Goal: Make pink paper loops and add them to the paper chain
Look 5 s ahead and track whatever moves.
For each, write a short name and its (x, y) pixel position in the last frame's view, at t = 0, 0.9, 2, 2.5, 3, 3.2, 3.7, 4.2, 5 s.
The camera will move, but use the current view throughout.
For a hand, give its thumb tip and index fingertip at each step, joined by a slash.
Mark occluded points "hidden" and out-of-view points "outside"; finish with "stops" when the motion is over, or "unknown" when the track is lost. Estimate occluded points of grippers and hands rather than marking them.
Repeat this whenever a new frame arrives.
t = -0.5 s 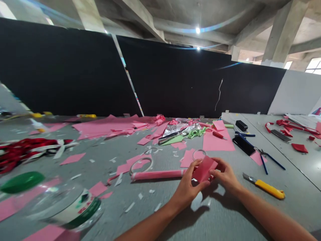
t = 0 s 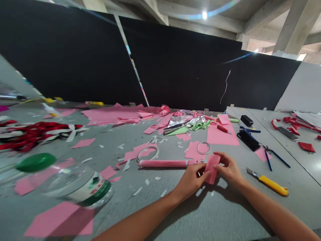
small pink paper piece: (212, 168) (211, 168) (214, 164) (214, 165) (212, 163) (210, 167) (207, 178) stops
right hand: (212, 166)/(213, 154) (213, 164)/(210, 163) (216, 161)/(213, 160) (217, 160)/(213, 160) (215, 160)/(211, 160) (208, 161)/(206, 161) (208, 168)/(206, 172) stops

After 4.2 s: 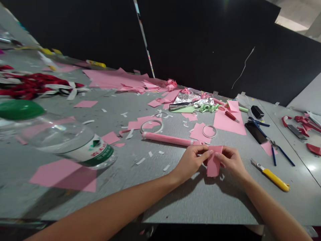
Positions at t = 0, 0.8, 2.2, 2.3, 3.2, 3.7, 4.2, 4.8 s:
small pink paper piece: (214, 161) (214, 162) (213, 164) (214, 164) (213, 160) (212, 158) (212, 155) (210, 151)
left hand: (214, 152)/(211, 160) (214, 152)/(211, 160) (214, 152)/(213, 161) (214, 152)/(214, 160) (213, 147)/(210, 156) (212, 146)/(209, 155) (210, 143)/(207, 154) (208, 140)/(204, 151)
right hand: (214, 153)/(212, 156) (214, 153)/(212, 156) (220, 148)/(220, 157) (220, 148)/(221, 159) (216, 151)/(218, 162) (215, 152)/(217, 163) stops

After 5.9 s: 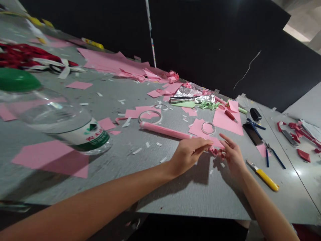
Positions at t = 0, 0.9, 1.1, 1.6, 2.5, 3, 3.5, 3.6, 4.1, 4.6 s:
small pink paper piece: (215, 144) (214, 158) (214, 158) (213, 158) (209, 160) (203, 153) (207, 156) (208, 154) (213, 146) (214, 146)
left hand: (209, 145)/(214, 145) (214, 148)/(213, 153) (214, 148)/(212, 154) (214, 148)/(212, 155) (215, 148)/(214, 149) (205, 135)/(204, 142) (211, 140)/(208, 146) (210, 141)/(208, 146) (211, 142)/(208, 143) (212, 139)/(210, 143)
right hand: (220, 141)/(216, 138) (216, 150)/(209, 151) (217, 148)/(212, 151) (219, 146)/(216, 156) (211, 152)/(215, 164) (207, 153)/(206, 165) (209, 152)/(207, 156) (205, 157)/(207, 162) (216, 146)/(214, 150) (217, 150)/(213, 145)

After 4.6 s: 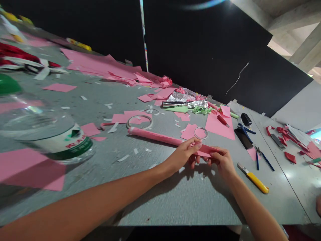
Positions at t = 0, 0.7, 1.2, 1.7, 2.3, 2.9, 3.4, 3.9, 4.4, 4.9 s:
right hand: (209, 154)/(205, 150) (206, 152)/(202, 153) (205, 153)/(202, 152) (205, 154)/(202, 152) (204, 154)/(202, 152) (204, 153)/(201, 160) stops

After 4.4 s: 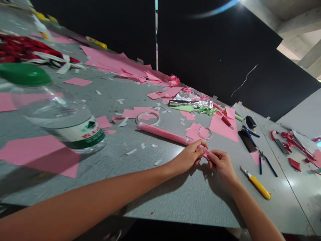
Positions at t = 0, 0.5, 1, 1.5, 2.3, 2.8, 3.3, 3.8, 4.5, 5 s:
left hand: (208, 148)/(207, 152) (210, 149)/(207, 154) (208, 148)/(203, 156) (206, 145)/(202, 156) (203, 138)/(197, 145) (206, 147)/(203, 152) (210, 151)/(203, 157) (210, 147)/(203, 154) (207, 147)/(202, 152) (206, 147)/(197, 155)
right hand: (207, 152)/(205, 161) (207, 152)/(206, 161) (207, 152)/(204, 161) (209, 153)/(205, 160) (207, 155)/(206, 163) (207, 154)/(206, 159) (206, 154)/(205, 161) (204, 156)/(201, 162) (206, 154)/(203, 159) (213, 149)/(211, 153)

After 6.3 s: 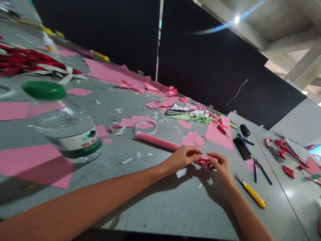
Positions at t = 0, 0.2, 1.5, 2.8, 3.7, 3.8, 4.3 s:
small pink paper piece: (204, 157) (204, 157) (201, 161) (203, 160) (202, 162) stops
left hand: (203, 157)/(202, 157) (203, 155)/(202, 161) (200, 150)/(199, 153) (203, 156)/(203, 155) (203, 158)/(202, 158) (204, 158)/(203, 161) (206, 160)/(204, 163)
right hand: (208, 157)/(205, 156) (207, 158)/(205, 155) (202, 165)/(202, 168) (209, 159)/(207, 155) (205, 159)/(204, 158) stops

